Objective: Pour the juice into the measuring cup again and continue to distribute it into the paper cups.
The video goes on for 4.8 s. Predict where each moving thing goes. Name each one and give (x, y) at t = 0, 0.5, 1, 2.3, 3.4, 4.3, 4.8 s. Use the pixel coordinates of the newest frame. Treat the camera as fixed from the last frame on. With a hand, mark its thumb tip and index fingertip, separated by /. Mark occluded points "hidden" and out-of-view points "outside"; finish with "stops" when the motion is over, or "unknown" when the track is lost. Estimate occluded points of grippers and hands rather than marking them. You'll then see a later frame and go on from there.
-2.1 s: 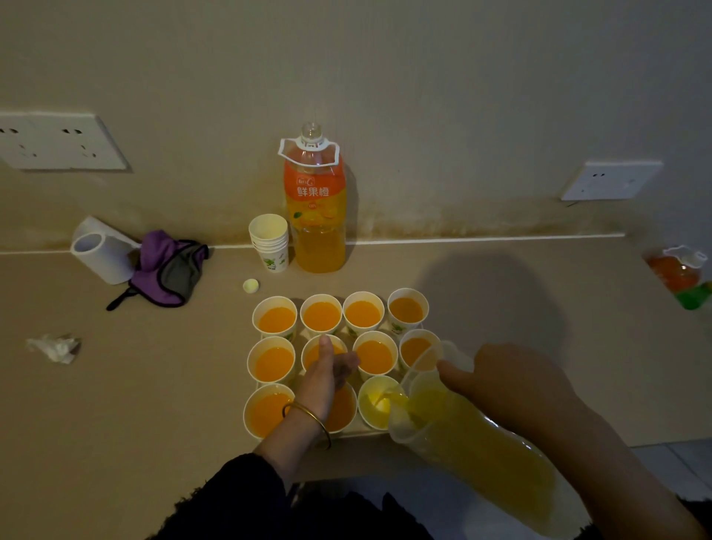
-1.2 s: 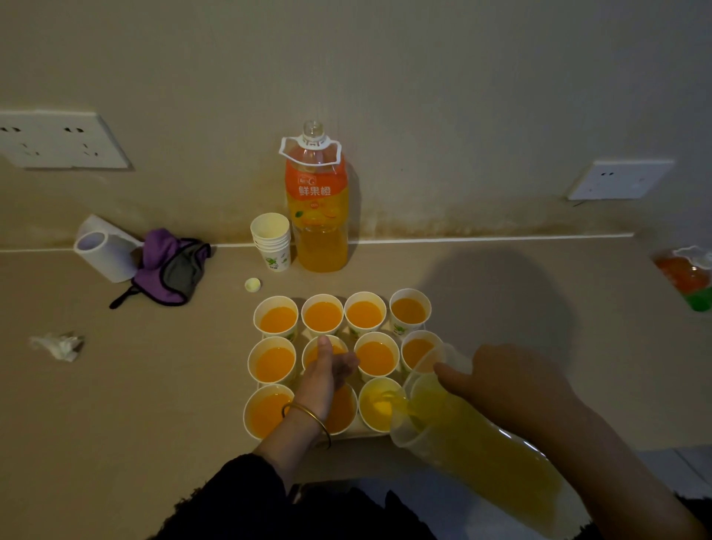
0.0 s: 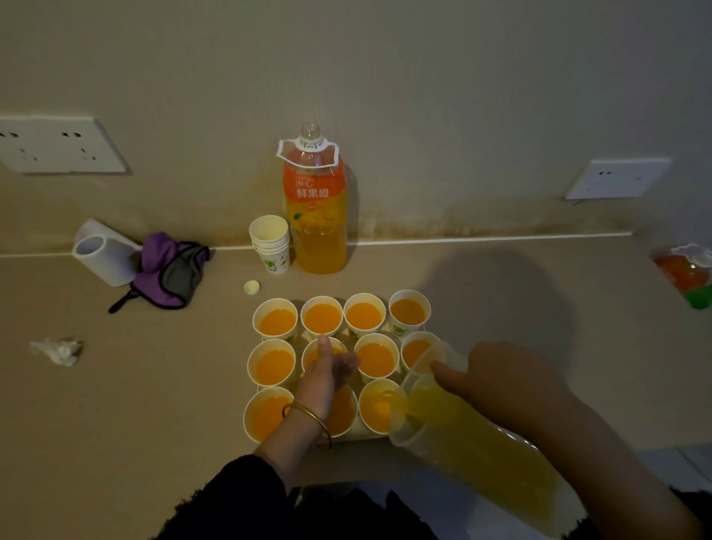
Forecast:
right hand: (429, 358)/(472, 381) (429, 357)/(475, 381) (429, 358)/(472, 381) (428, 355)/(462, 370) (429, 355)/(458, 362) (428, 357)/(474, 381) (427, 359)/(466, 383)

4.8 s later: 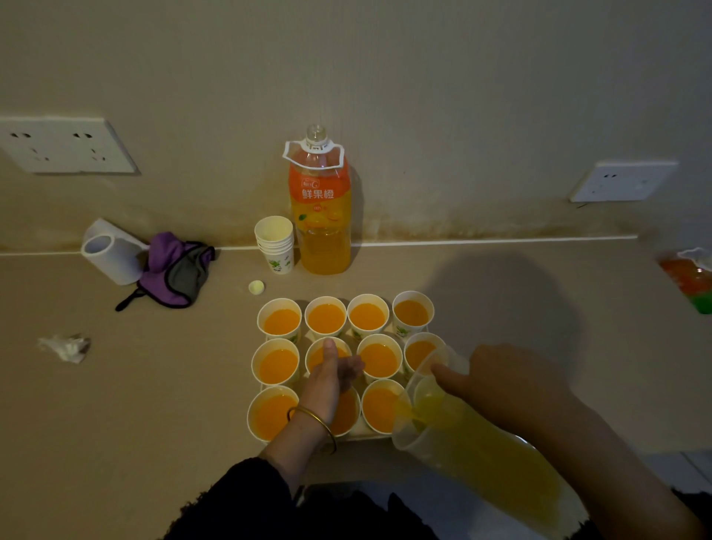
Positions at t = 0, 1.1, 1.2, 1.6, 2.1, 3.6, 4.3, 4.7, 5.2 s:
clear plastic measuring jug: (481, 442) (531, 455) (536, 460) (539, 468) (534, 461) (527, 451) stops
left hand: (322, 339)/(364, 356) (368, 328)/(404, 345) (370, 329)/(402, 345) (368, 332)/(398, 346) (366, 333)/(392, 348) (342, 325)/(373, 341) stops
right hand: (431, 359)/(469, 383) (508, 363)/(548, 399) (511, 364)/(552, 401) (505, 366)/(538, 398) (492, 355)/(519, 374) (483, 350)/(502, 364) (484, 352)/(522, 383) (483, 354)/(507, 380) (484, 354)/(527, 384)

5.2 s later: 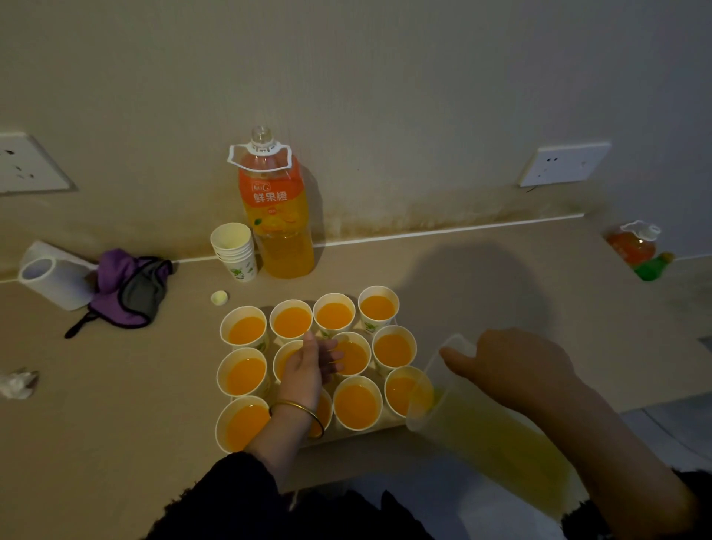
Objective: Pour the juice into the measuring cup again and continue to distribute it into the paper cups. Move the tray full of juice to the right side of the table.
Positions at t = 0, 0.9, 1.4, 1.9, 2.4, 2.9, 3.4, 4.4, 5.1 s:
clear plastic measuring jug: (491, 430) (490, 428) (489, 426) (488, 427) (489, 426) (496, 426) (458, 345) (395, 269) (356, 221)
left hand: (304, 329)/(340, 341) (301, 333)/(336, 345) (300, 334)/(335, 346) (299, 334)/(333, 347) (298, 335)/(333, 347) (293, 318)/(336, 329) (239, 296)/(290, 300) (164, 361)/(209, 349) (144, 371)/(192, 356)
right hand: (441, 340)/(482, 364) (442, 342)/(477, 363) (441, 339)/(466, 356) (441, 338)/(477, 362) (441, 337)/(480, 359) (475, 338)/(508, 375) (471, 267)/(496, 313) (379, 228)/(419, 234) (369, 176)/(397, 202)

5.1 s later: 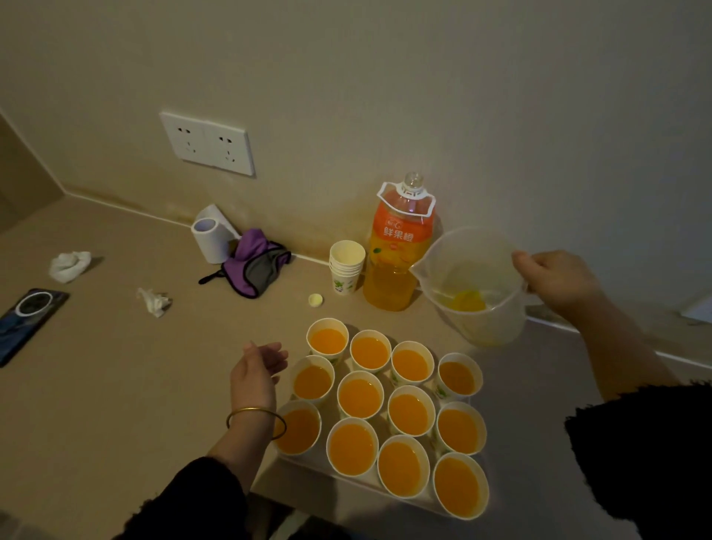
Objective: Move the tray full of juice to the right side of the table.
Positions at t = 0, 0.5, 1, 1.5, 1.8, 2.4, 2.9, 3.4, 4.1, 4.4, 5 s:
left hand: (245, 341)/(282, 345) (252, 329)/(289, 336) (249, 330)/(289, 339) (256, 328)/(296, 340) (266, 323)/(305, 337) (285, 326)/(316, 344) (284, 336)/(301, 344) (329, 389)/(299, 348) (329, 394)/(311, 357) (327, 375)/(299, 343) (384, 408)/(359, 358)
right hand: (505, 251)/(524, 284) (533, 272)/(516, 308) (508, 286)/(492, 310) (515, 280)/(509, 298) (520, 276)/(512, 303) (478, 430)/(487, 432) (432, 422)/(473, 392) (429, 433)/(474, 400) (428, 426)/(474, 399) (446, 404)/(474, 379) (385, 414)/(423, 382)

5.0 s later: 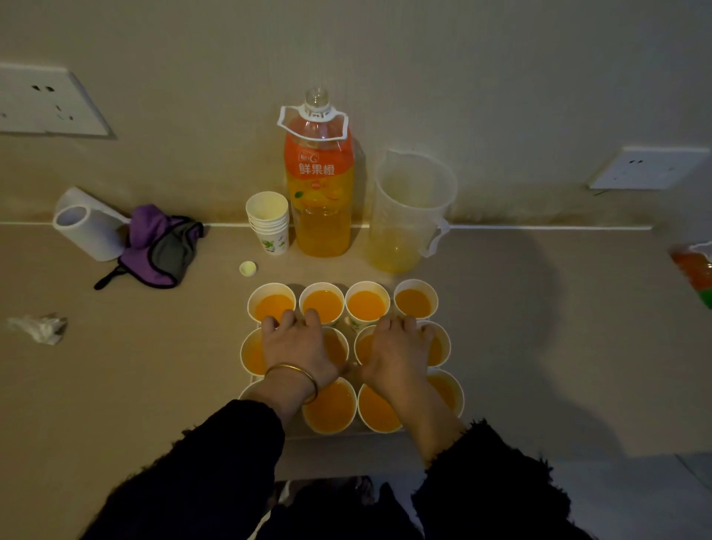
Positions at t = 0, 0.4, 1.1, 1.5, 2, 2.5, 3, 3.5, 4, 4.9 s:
left hand: (351, 356)/(312, 316) (347, 354)/(316, 316) (338, 349)/(314, 313) (353, 378)/(335, 325) (338, 444)/(349, 359) (332, 427)/(365, 358) (328, 449)/(343, 364) (329, 450)/(345, 366) (356, 410)/(351, 343) (256, 310)/(267, 318)
right hand: (353, 361)/(383, 318) (354, 355)/(380, 317) (353, 353)/(379, 313) (371, 333)/(392, 302) (344, 427)/(386, 364) (363, 419)/(380, 371) (367, 419)/(378, 372) (361, 423)/(381, 367) (365, 388)/(403, 341) (421, 427)/(443, 361)

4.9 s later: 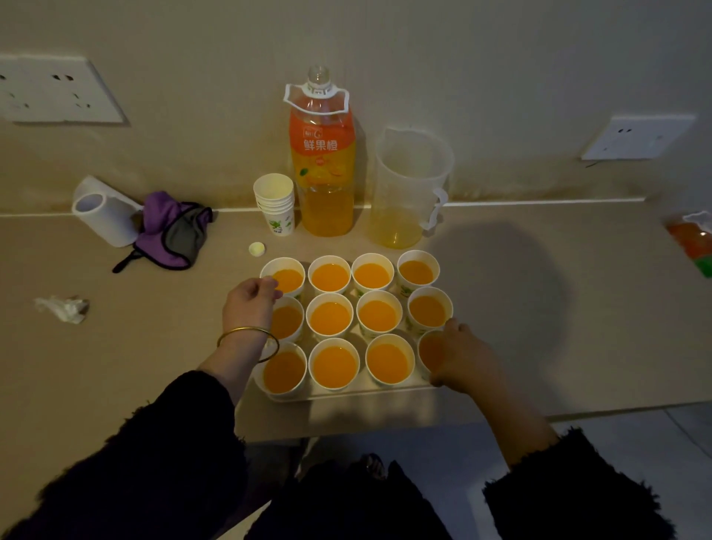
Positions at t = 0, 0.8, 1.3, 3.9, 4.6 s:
left hand: (269, 278)/(280, 286) (208, 289)/(235, 295) (197, 298)/(226, 303) (287, 342)/(277, 334) (290, 344)/(279, 331)
right hand: (427, 382)/(446, 323) (297, 382)/(254, 342) (289, 381)/(249, 355) (431, 321)/(433, 313) (423, 312)/(429, 313)

